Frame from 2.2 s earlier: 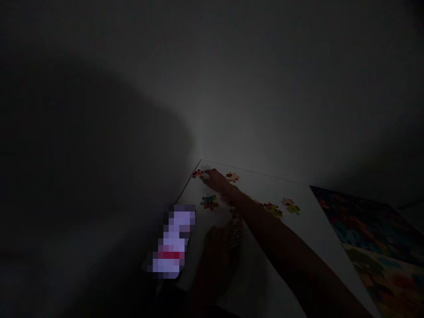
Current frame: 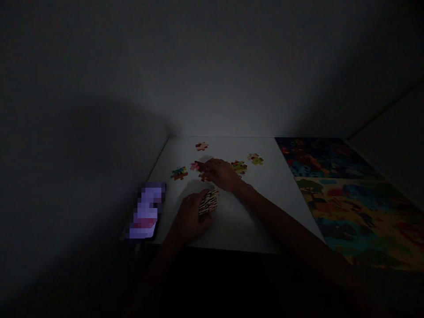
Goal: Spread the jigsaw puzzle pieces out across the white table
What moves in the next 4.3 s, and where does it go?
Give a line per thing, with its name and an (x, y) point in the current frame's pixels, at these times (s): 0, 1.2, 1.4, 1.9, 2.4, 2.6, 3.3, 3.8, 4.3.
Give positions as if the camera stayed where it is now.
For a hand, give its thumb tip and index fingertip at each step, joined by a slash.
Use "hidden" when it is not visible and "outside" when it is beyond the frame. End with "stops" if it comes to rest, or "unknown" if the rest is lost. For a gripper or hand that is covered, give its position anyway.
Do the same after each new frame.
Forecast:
pink and red jigsaw piece: (197, 166) (215, 192) hidden hidden hidden hidden hidden hidden hidden
red striped jigsaw piece: (223, 168) (223, 168) (223, 168) hidden hidden hidden (244, 163) (242, 164) (220, 170)
left hand: (205, 214)/(208, 192) (203, 205)/(198, 184) (206, 206)/(200, 186) (209, 211)/(209, 191) stops
right hand: (204, 175)/(201, 169) (215, 198)/(220, 192) (213, 203)/(215, 200) (214, 169)/(215, 157) (215, 168)/(218, 158) (220, 169)/(226, 156) (214, 178)/(215, 163) (235, 171)/(239, 159) (247, 159)/(252, 153)

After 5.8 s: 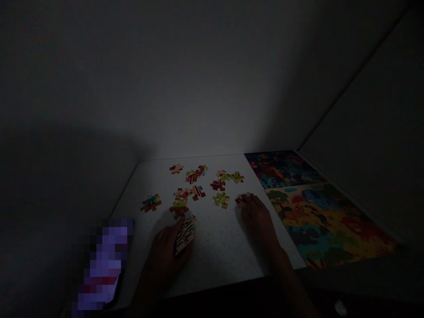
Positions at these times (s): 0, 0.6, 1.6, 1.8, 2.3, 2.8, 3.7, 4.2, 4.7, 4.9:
stack of jigsaw pieces: (185, 235) (185, 236) (188, 237) (190, 234) (185, 209) (181, 193) (201, 188) (217, 182) (218, 178) (219, 184)
green and orange jigsaw piece: (179, 208) (179, 208) (179, 208) (179, 208) (148, 192) hidden hidden hidden hidden hidden
yellow-green jigsaw piece: (221, 200) (221, 200) (220, 198) (208, 193) (180, 193) hidden hidden hidden hidden hidden
red striped jigsaw piece: (197, 192) (197, 192) (197, 192) (192, 191) (163, 184) hidden hidden hidden hidden hidden
dark red and pink jigsaw piece: (232, 194) (241, 200) hidden hidden hidden (188, 177) hidden hidden hidden hidden
left hand: (187, 239)/(185, 219) (186, 241)/(183, 218) (188, 243)/(186, 224) (191, 239)/(187, 222) (187, 212)/(180, 202) (185, 199)/(177, 189) (206, 193)/(201, 179) (186, 185)/(184, 175) (217, 189)/(218, 178) (220, 192)/(216, 175)

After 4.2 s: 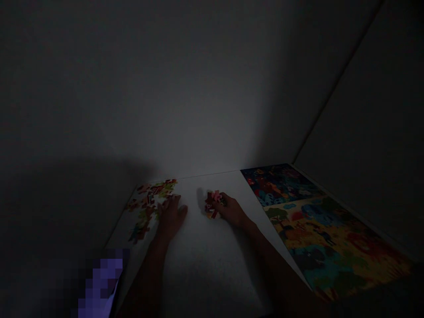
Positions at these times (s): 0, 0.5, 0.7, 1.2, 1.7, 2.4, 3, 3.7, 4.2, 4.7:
mint green jigsaw piece: hidden hidden hidden (225, 200) (211, 210) (211, 230) (211, 252) (219, 258) stops
brown and yellow jigsaw piece: hidden hidden hidden hidden hidden hidden (232, 186) (229, 188) (230, 190) (223, 186)
left hand: (183, 208)/(181, 198) (214, 212)/(215, 199) (217, 214)/(213, 197) (221, 215)/(223, 202) (201, 210)/(197, 201) (238, 225)/(237, 216) (206, 234)/(205, 217) (222, 203)/(225, 197) (210, 236)/(212, 221) (223, 203)/(226, 195)
right hand: (212, 202)/(212, 200) (218, 203)/(217, 191) (217, 214)/(214, 195) (231, 192)/(227, 189) (224, 197)/(224, 192) (231, 189)/(227, 187) (222, 194)/(223, 188) (220, 218)/(223, 202) (213, 195)/(215, 188) (220, 233)/(225, 209)

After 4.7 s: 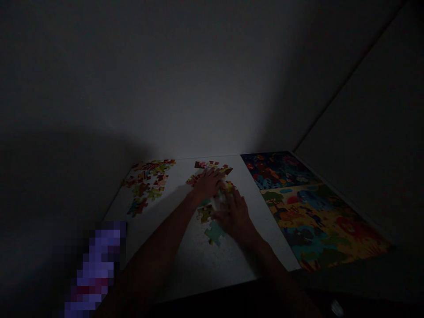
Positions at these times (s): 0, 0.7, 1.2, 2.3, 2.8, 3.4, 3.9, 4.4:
peach and brown jigsaw piece: hidden (174, 212) (205, 199) (205, 199) (205, 199) (205, 199) (205, 199) (223, 189)
left hand: (221, 185)/(225, 178) (212, 223)/(218, 210) (224, 183)/(227, 176) (228, 192)/(232, 184) (198, 193)/(195, 181) (214, 179)/(216, 172) (201, 206)/(199, 192) (203, 183)/(204, 174)
right hand: (217, 211)/(223, 190) (210, 175)/(211, 171) (226, 191)/(226, 180) (226, 203)/(229, 189) (223, 174)/(228, 168) (215, 188)/(222, 177) (214, 183)/(217, 174) (224, 185)/(226, 175)

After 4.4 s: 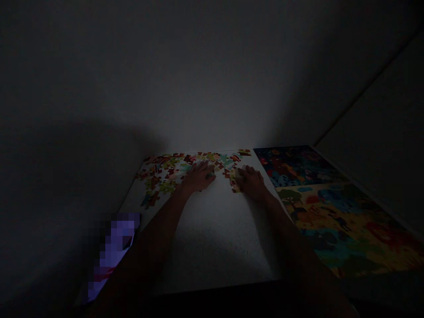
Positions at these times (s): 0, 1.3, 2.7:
peach and brown jigsaw piece: (236, 185) (244, 183) (228, 194)
purple and orange jigsaw piece: hidden (211, 195) (207, 225)
left hand: (214, 178)/(215, 168) (200, 184)/(203, 174) (197, 236)/(208, 224)
right hand: (236, 180)/(237, 170) (211, 201)/(206, 199) (236, 196)/(229, 188)

